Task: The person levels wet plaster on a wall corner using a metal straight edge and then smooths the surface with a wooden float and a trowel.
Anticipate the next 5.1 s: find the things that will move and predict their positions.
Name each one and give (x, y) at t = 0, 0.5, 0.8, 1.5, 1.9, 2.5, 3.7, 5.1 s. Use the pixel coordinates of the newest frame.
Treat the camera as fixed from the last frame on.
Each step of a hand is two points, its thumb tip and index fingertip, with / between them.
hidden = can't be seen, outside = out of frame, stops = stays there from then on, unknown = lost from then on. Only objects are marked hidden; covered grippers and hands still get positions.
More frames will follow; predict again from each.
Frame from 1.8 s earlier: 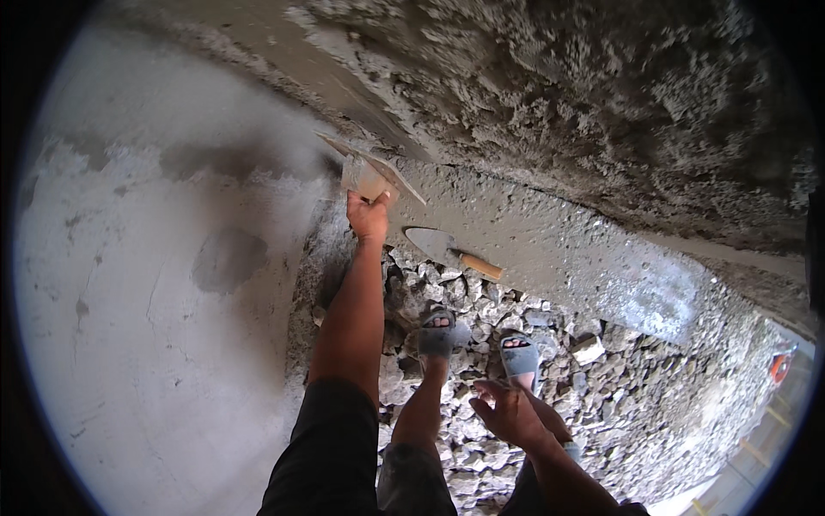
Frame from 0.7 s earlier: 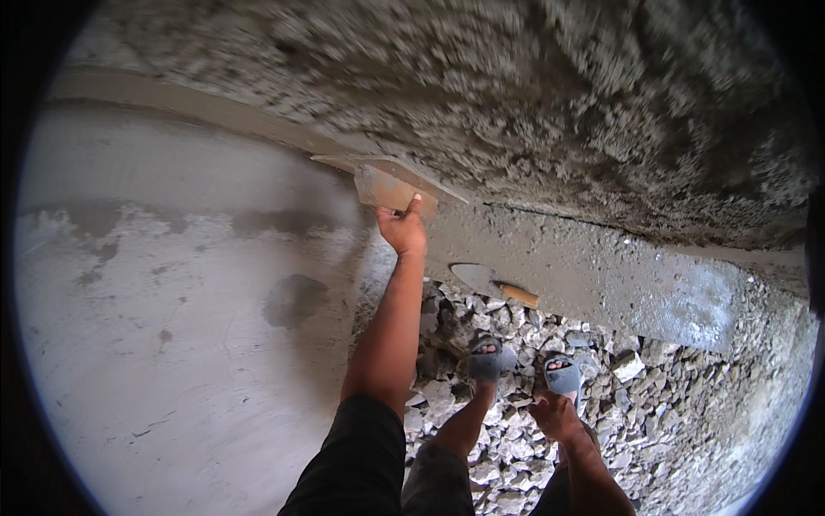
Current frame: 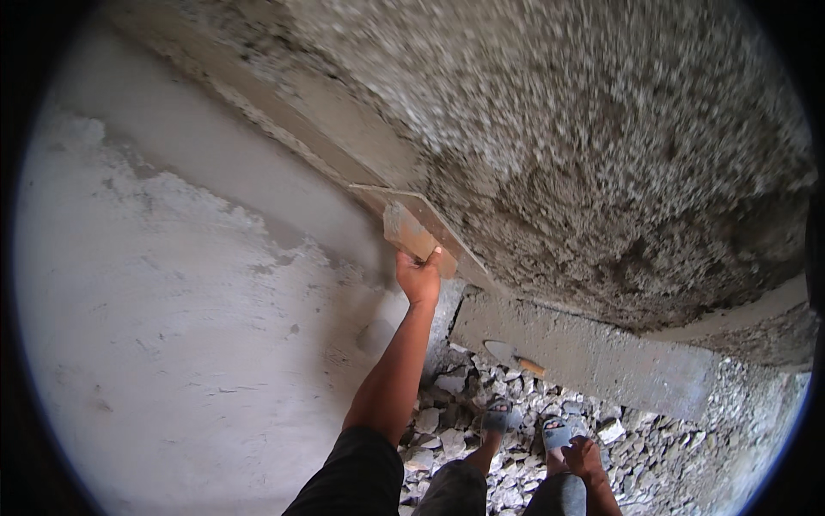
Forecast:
wooden plastering float: (420, 233) (357, 175) (306, 130) (171, 23) hidden hidden hidden hidden
left hand: (437, 250)/(418, 240) (379, 195)/(359, 197) (327, 150)/(308, 157) (172, 33)/(163, 62) unknown
right hand: (563, 449)/(571, 441) (581, 442)/(589, 436) (590, 428)/(597, 424) (600, 408)/(611, 410) (610, 401)/(612, 393) (606, 376)/(610, 368) (612, 382)/(622, 379) (617, 491)/(624, 492)

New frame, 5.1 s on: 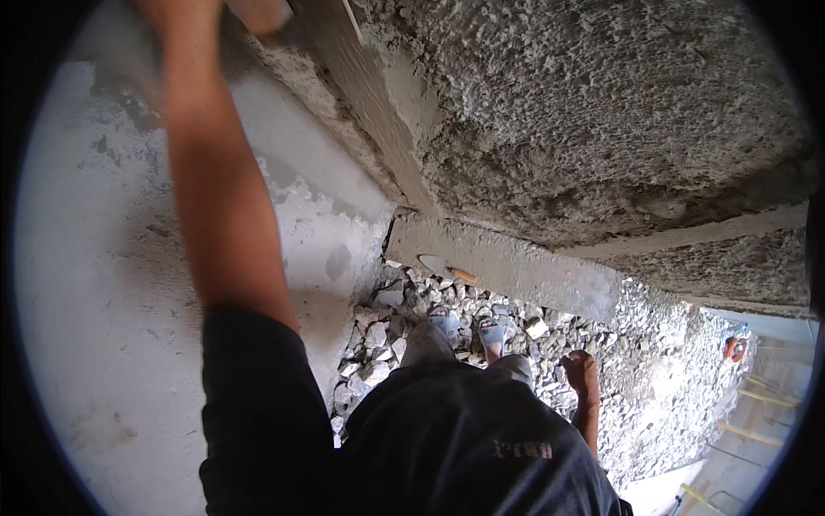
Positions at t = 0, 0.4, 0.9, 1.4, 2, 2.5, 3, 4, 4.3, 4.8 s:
wooden plastering float: hidden (363, 97) (406, 164) (398, 207) (417, 178) (402, 209) (412, 180) (419, 200) (417, 184) (412, 184)
right hand: (566, 362)/(570, 363) (554, 354)/(561, 350) (516, 287)/(520, 278) (509, 278)/(513, 268) stops

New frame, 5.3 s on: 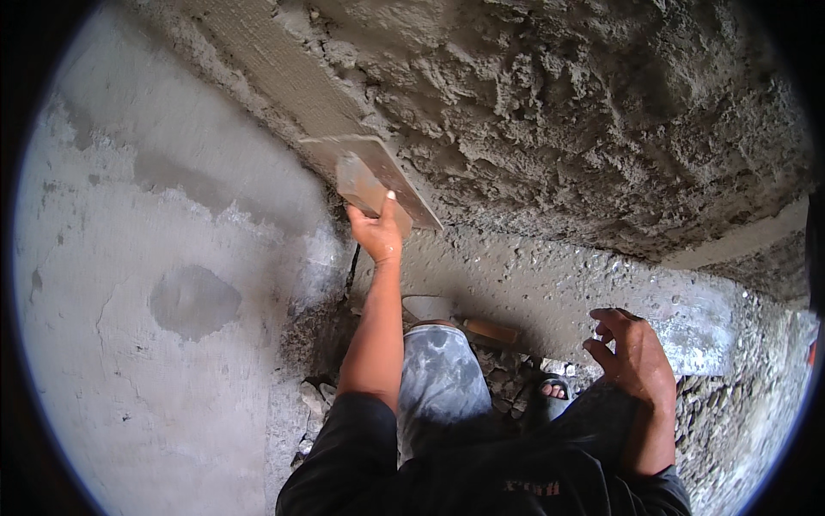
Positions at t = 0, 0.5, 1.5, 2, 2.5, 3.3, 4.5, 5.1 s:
wooden plastering float: (371, 182) (374, 178) (349, 184) (362, 162) outside outside (386, 188) (385, 177)
left hand: (391, 190)/(363, 187) (391, 189)/(368, 192) (372, 198)/(343, 191) (379, 174)/(357, 182) outside/(151, 9) outside/(165, 6) (405, 198)/(376, 203) (408, 216)/(390, 218)
right hand: (594, 345)/(600, 315) (593, 346)/(598, 314) (588, 350)/(594, 320) (583, 345)/(592, 315) (575, 330)/(577, 302) (567, 329)/(571, 298) (583, 334)/(586, 307) (587, 333)/(589, 307)

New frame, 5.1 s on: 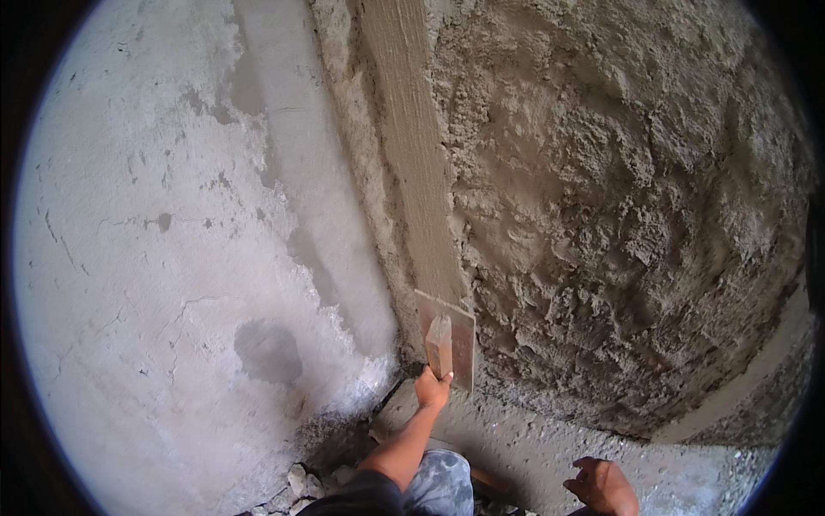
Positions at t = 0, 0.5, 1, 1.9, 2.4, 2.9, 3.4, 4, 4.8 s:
wooden plastering float: (443, 341) (405, 223) outside hidden hidden hidden hidden hidden hidden
left hand: (450, 376)/(435, 373) (422, 280)/(406, 279) outside unknown
right hand: (571, 481)/(576, 464) (560, 476)/(572, 457) (600, 488)/(606, 465) unknown

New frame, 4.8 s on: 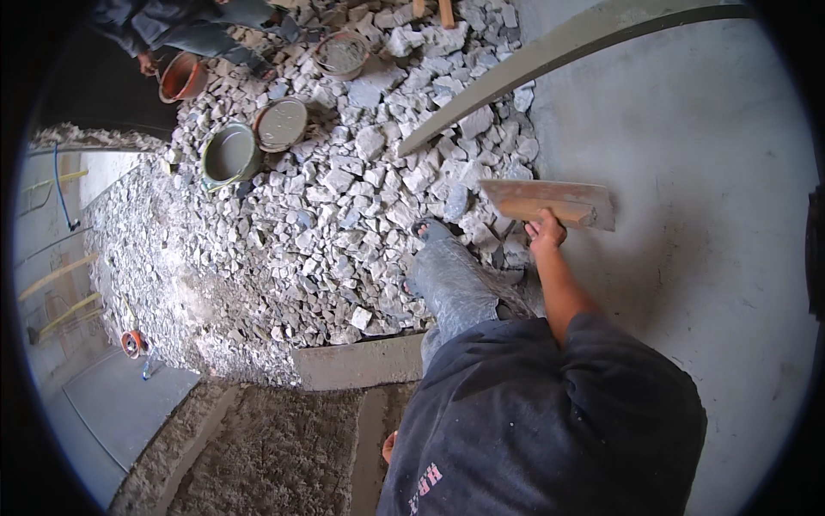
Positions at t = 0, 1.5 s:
left hand: (393, 431)/(397, 434) (406, 409)/(401, 413)
right hand: (542, 210)/(546, 213) (502, 189)/(506, 190)

